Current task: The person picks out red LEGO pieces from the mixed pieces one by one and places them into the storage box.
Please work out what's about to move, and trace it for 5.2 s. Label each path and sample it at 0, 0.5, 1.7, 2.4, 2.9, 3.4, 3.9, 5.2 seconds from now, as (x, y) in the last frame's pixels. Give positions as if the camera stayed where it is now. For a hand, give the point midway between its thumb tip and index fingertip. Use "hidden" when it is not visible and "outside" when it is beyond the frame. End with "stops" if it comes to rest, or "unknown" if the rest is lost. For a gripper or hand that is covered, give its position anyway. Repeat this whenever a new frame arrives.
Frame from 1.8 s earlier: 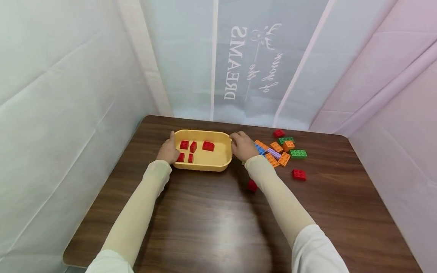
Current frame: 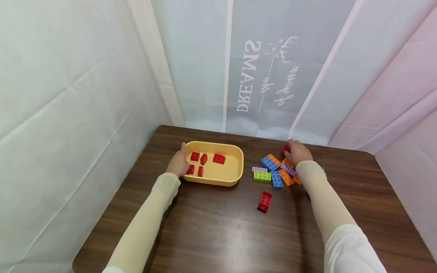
red LEGO brick: (286, 149) (287, 148) (241, 153) (219, 161) (215, 166) stops
red LEGO brick: (312, 196) (312, 196) (312, 196) (312, 196) (312, 196) (312, 196) (312, 196) (305, 184)
right hand: (291, 149) (291, 149) (241, 154) (220, 163) (216, 167) (216, 163) (246, 162) (308, 184)

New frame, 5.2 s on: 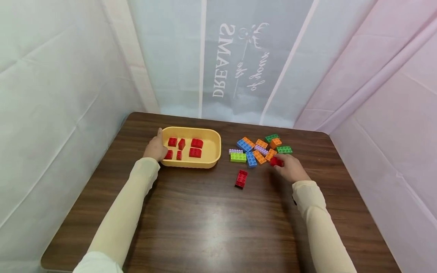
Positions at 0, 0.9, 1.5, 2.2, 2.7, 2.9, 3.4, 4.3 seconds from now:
red LEGO brick: (277, 162) (233, 149) (203, 149) (192, 157) (192, 157) stops
right hand: (279, 162) (235, 150) (203, 151) (193, 159) (194, 160) (194, 160) (203, 152) (245, 177)

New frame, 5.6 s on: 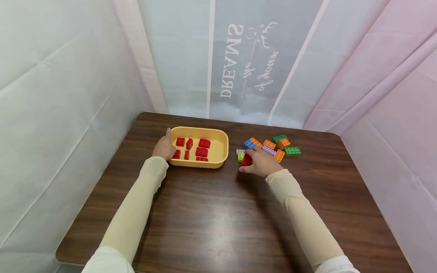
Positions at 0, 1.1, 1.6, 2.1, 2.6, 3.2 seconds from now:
long red LEGO brick: (247, 161) (229, 150) (221, 147) (215, 149) stops
right hand: (245, 162) (227, 152) (220, 149) (214, 150) stops

